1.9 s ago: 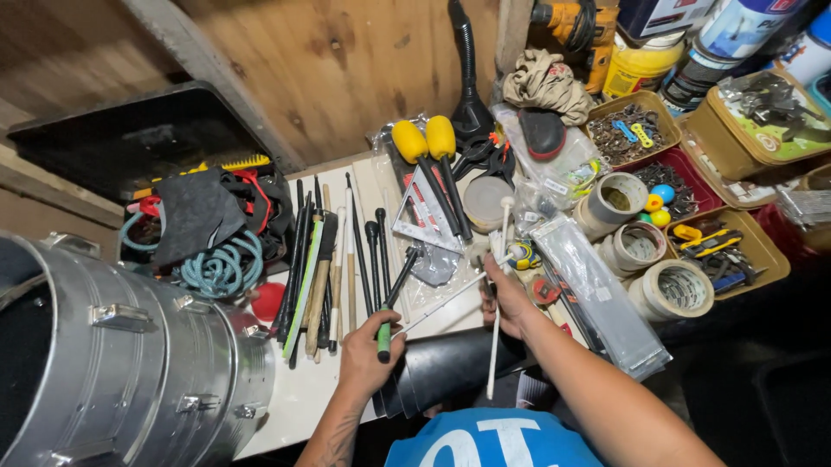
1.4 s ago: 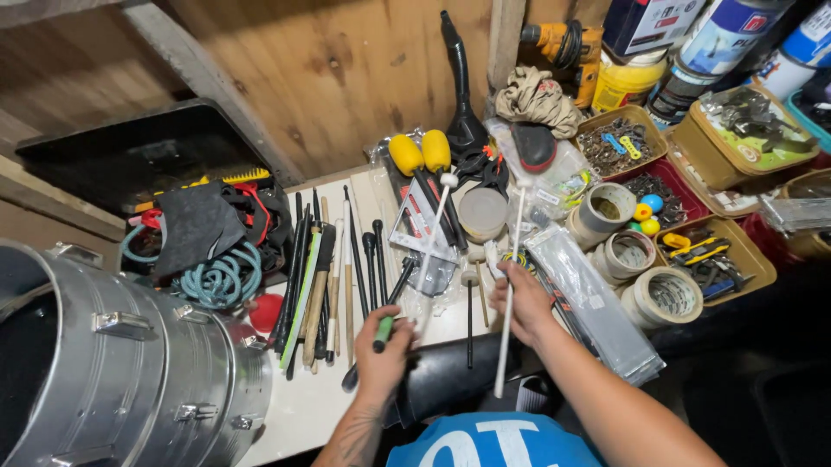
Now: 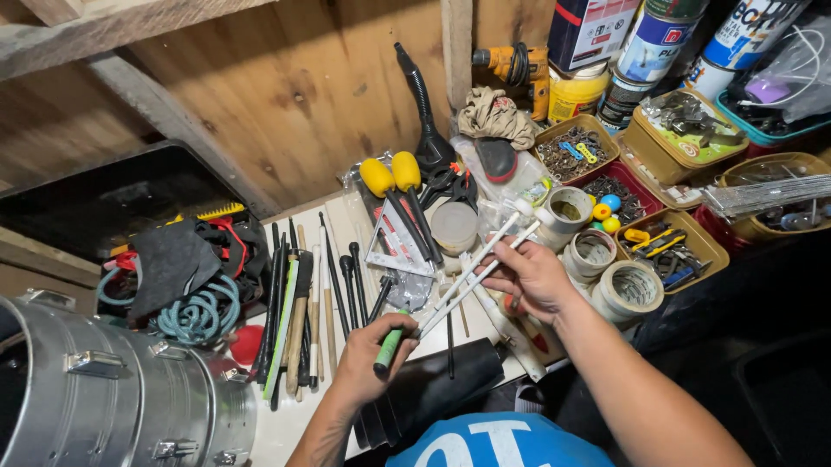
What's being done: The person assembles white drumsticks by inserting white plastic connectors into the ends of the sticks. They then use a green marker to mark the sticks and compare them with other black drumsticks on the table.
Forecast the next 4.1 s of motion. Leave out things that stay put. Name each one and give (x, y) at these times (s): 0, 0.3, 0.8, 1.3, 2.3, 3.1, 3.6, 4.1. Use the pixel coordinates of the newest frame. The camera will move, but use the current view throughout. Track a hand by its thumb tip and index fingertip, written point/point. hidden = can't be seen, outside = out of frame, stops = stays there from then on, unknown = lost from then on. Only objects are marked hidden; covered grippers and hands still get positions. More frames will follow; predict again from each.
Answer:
green marker with black end: (390, 346) (389, 343) (390, 342) (392, 344) (363, 323) (352, 319) (360, 320) (353, 324)
white drumstick with round tip: (473, 283) (465, 293) (452, 308) (451, 313) (476, 282) (465, 290) stops
left hand: (414, 343)/(416, 329) (410, 340)/(416, 326) (418, 369)/(414, 323) (403, 364)/(416, 326) (387, 343)/(386, 311) (377, 326)/(378, 308) (381, 320)/(382, 309) (369, 317)/(368, 310)
right hand: (496, 245)/(487, 253) (489, 250)/(481, 261) (480, 255)/(479, 264) (479, 255)/(479, 258) (501, 251)/(498, 254) (504, 252)/(503, 255) (504, 252)/(502, 253) (506, 242)/(503, 246)

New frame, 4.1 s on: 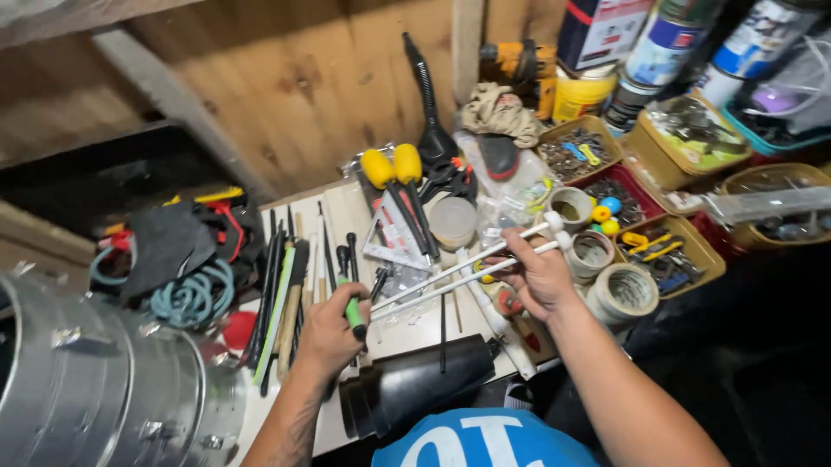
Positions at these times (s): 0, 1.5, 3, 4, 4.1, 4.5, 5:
green marker with black end: (353, 311) (389, 304) (397, 319) (398, 319) (400, 318) (387, 313) (393, 311)
left hand: (369, 305)/(369, 298) (416, 304)/(417, 288) (424, 314)/(421, 297) stops
right hand: (510, 236)/(506, 240) (531, 232)/(511, 246) (534, 233)/(512, 244) (535, 234)/(512, 246) (535, 234)/(512, 245) (539, 234)/(519, 248) (535, 237)/(520, 251)

